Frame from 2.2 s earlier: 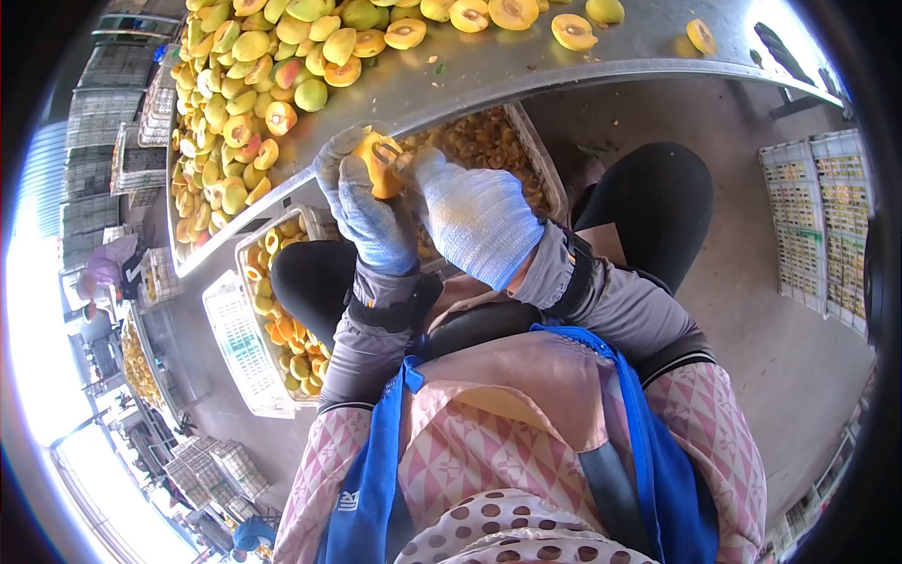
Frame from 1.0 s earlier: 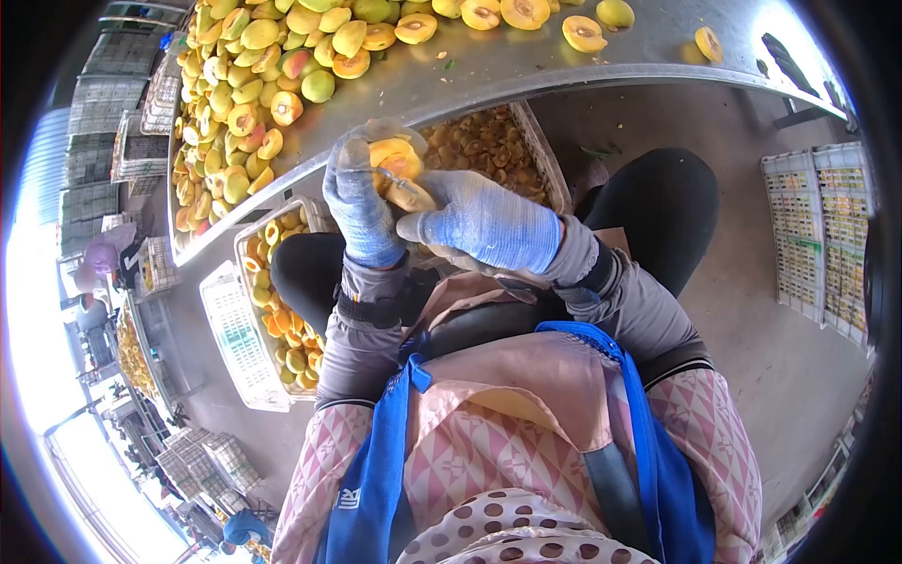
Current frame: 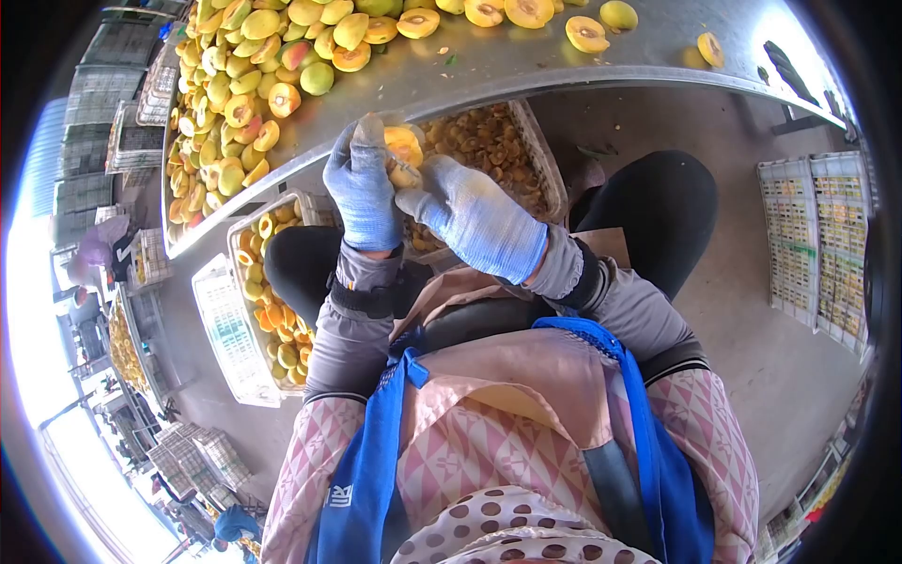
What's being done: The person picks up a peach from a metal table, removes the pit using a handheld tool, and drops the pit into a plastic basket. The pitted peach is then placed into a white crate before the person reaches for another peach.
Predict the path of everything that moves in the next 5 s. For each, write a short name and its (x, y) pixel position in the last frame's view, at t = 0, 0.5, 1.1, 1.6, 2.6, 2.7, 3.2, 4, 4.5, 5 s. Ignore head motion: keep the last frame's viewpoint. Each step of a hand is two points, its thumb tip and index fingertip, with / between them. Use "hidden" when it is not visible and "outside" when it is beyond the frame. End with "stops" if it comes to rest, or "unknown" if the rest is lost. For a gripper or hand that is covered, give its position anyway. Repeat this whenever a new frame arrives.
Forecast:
wooden-handled pitting tool: (404, 175) (400, 186) (391, 191) (393, 191) hidden hidden hidden (631, 92) (761, 353) (820, 326)
yellow peach half: (402, 147) (397, 161) (338, 195) (234, 361) hidden hidden hidden hidden hidden hidden
left hand: (369, 123)/(387, 123) (360, 131)/(393, 133) (282, 182)/(329, 165) (222, 357)/(225, 345) (252, 289)/(256, 275) (248, 287)/(253, 273) (240, 228)/(255, 218) (213, 399)/(184, 340) (630, 383)/(655, 350) (611, 367)/(642, 330)
right hand: (405, 201)/(414, 187) (398, 209)/(409, 197) (384, 208)/(404, 213) (394, 206)/(409, 210) (469, 197)/(479, 191) (478, 206)/(484, 201) (446, 154)/(451, 145) (547, 128)/(555, 141) (842, 406)/(842, 342) (866, 296)/(857, 202)

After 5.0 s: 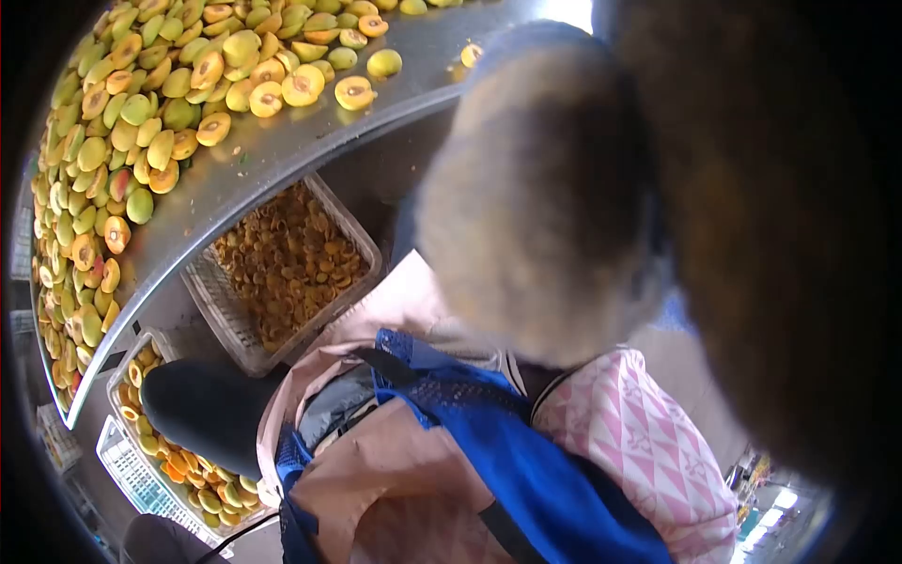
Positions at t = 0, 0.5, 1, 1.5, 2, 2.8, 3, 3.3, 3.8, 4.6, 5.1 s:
wooden-handled pitting tool: (524, 181) (549, 90) outside (200, 140) (107, 46) (105, 112) (111, 121) (110, 138) (194, 47) (101, 94) (183, 239)
yellow peach half: hidden hidden hidden hidden hidden hidden hidden hidden hidden (107, 149) (128, 323)
left hand: (433, 356)/(443, 313) (400, 350)/(411, 303) (127, 442)/(100, 356) (78, 231)/(72, 218) (75, 221)/(54, 219) (83, 191)/(72, 198) (91, 196)/(75, 196) (93, 201)/(78, 195) (103, 209)/(82, 192) (80, 169)/(121, 123) (67, 324)/(134, 244)
right hand: (608, 133)/(558, 78) (619, 53)/outside outside (184, 178)/(185, 169) (100, 65)/(112, 41) (114, 108)/(107, 101) (116, 121)/(111, 110) (116, 140)/(110, 128) (197, 46)/(201, 42) (58, 174)/(92, 119) (161, 309)/(181, 265)

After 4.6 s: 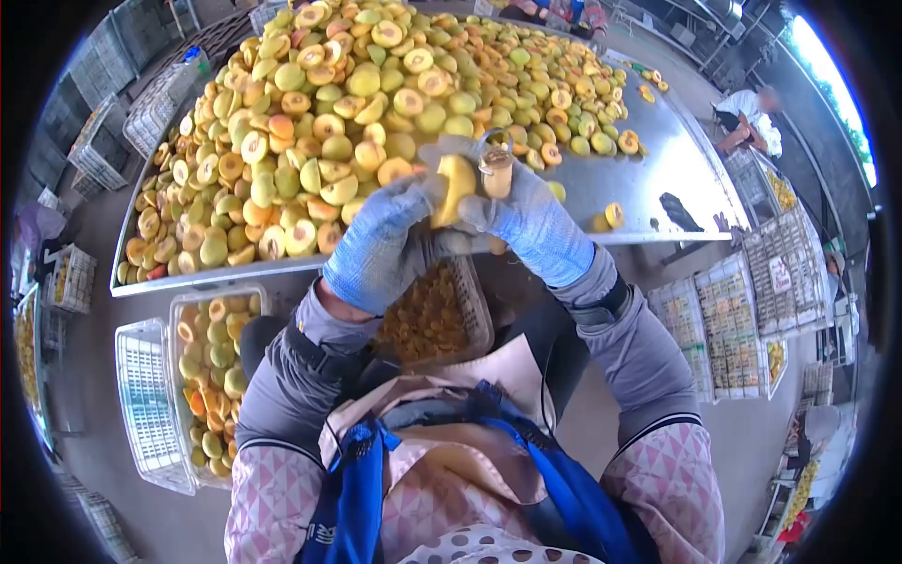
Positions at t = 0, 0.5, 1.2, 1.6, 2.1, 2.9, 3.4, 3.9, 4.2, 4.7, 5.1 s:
wooden-handled pitting tool: (495, 171) (482, 279) (398, 294) (390, 302) (388, 302) (393, 305) (404, 307) (398, 310) (401, 317) (399, 314) (405, 296)
yellow peach half: (452, 189) (427, 302) (373, 289) (380, 283) (376, 285) (394, 283) (398, 286) (396, 286) (377, 294) (195, 340) hidden
left hand: (433, 186)/(459, 176) (398, 275)/(447, 260) (344, 270)/(371, 254) (366, 270)/(374, 255) (374, 270)/(362, 242) (383, 253)/(399, 266) (390, 259)/(401, 269) (393, 274)/(397, 269) (358, 264)/(383, 270) (183, 316)/(194, 316) (302, 217)/(288, 198)
right hand: (470, 199)/(443, 155) (448, 307)/(456, 288) (391, 313)/(407, 296) (388, 320)/(400, 299) (386, 325)/(394, 297) (390, 333)/(383, 316) (399, 323)/(404, 336) (395, 314)/(392, 314) (407, 306)/(389, 328) (399, 327)/(407, 304) (403, 309)/(419, 297)

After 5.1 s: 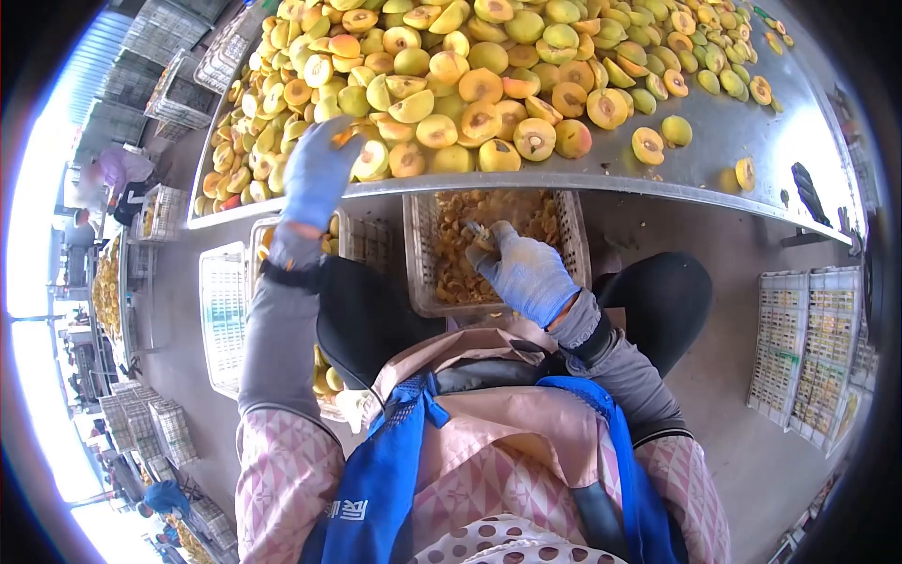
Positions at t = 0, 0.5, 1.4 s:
wooden-handled pitting tool: (481, 235) (500, 218) (524, 201)
yellow peach half: hidden (479, 120) (479, 192)
left hand: (359, 141)/(344, 121) (478, 123)/(478, 90) (456, 165)/(486, 168)
right hand: (474, 253)/(499, 238) (490, 236)/(512, 225) (498, 217)/(512, 192)

